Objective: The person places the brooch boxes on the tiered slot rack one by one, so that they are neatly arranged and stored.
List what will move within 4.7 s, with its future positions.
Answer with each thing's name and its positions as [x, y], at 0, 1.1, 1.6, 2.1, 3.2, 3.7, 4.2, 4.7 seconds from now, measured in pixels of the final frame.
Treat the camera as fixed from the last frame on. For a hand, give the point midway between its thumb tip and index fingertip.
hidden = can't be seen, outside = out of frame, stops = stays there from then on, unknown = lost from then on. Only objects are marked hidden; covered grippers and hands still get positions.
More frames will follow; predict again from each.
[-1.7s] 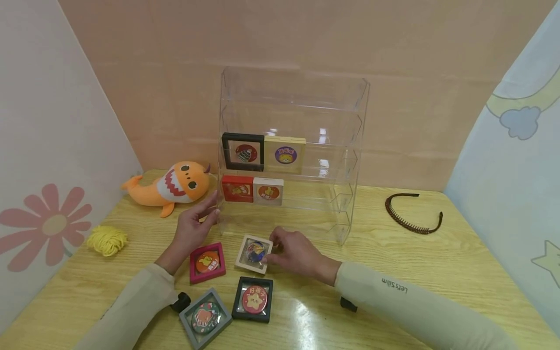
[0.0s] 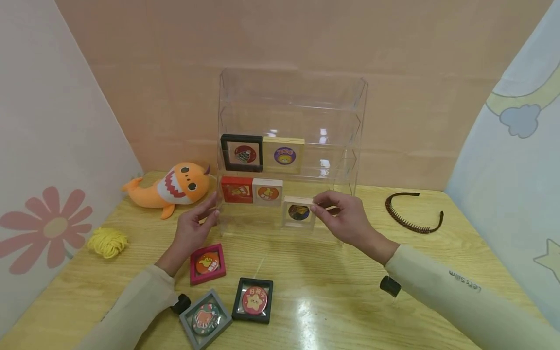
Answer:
cream brooch box with dark badge: [298, 213] [305, 186] [301, 190] [299, 194] stops
right hand: [317, 208] [323, 181] [317, 186] [315, 190] [313, 190] [315, 190] [313, 196] [292, 226]

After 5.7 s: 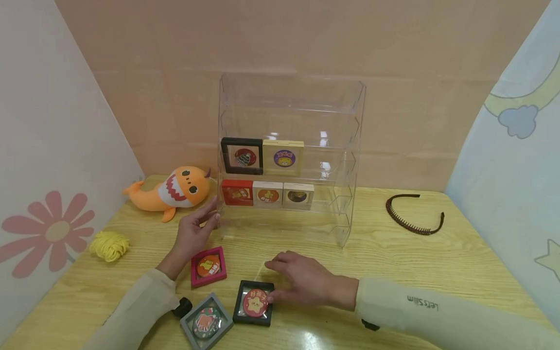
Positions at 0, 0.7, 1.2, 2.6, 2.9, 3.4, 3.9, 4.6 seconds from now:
dark green brooch box with star badge: [254, 302] [254, 303] [254, 300] [298, 249] [310, 238] [323, 217] [334, 192] [333, 180]
right hand: [269, 285] [267, 303] [268, 299] [315, 244] [327, 233] [343, 212] [357, 186] [354, 175]

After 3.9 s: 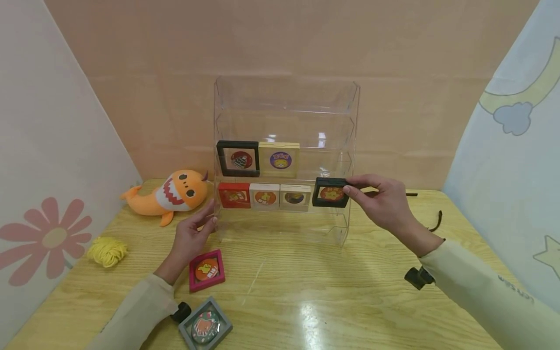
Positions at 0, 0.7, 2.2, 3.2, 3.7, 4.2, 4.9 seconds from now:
dark green brooch box with star badge: [330, 193] [329, 181] [325, 198] stops
right hand: [352, 186] [350, 176] [341, 193] [341, 191] [302, 214] [264, 256] [228, 306]

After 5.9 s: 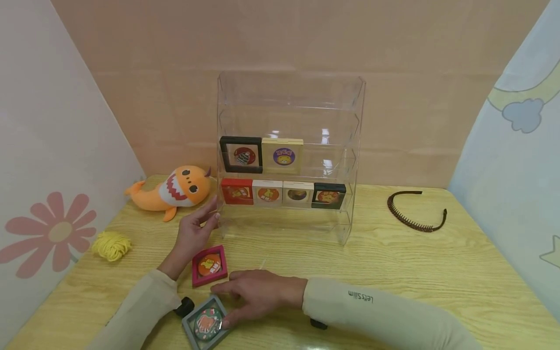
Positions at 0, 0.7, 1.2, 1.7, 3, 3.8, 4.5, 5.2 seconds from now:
gray brooch box: [207, 323] [213, 320] [216, 320] [230, 301] [249, 210] [242, 218] [238, 220] [237, 220]
right hand: [218, 313] [225, 314] [230, 308] [243, 290] [263, 210] [253, 220] stops

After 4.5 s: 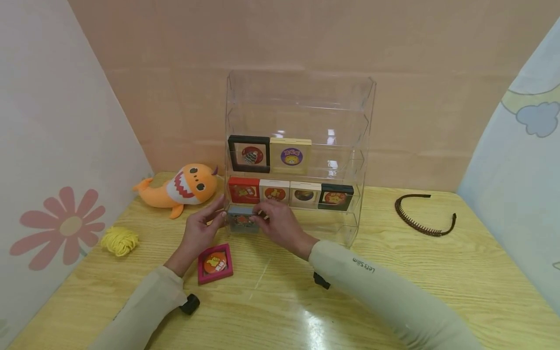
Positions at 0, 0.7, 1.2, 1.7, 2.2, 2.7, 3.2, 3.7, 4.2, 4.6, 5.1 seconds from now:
magenta brooch box: [215, 263] [215, 263] [215, 263] [215, 263] [215, 263] [215, 264] [221, 264] [224, 266] [236, 267] [250, 262] [266, 236]
right hand: [254, 219] [255, 218] [247, 226] [235, 247] [227, 261] [226, 259] [233, 260] [236, 269] [251, 265] [265, 261] [282, 235]

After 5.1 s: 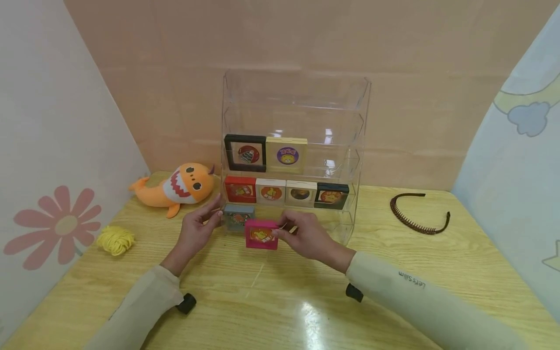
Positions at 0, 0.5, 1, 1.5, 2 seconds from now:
magenta brooch box: [262, 234] [273, 213] [272, 215] stops
right hand: [277, 234] [289, 214] [287, 216] stops

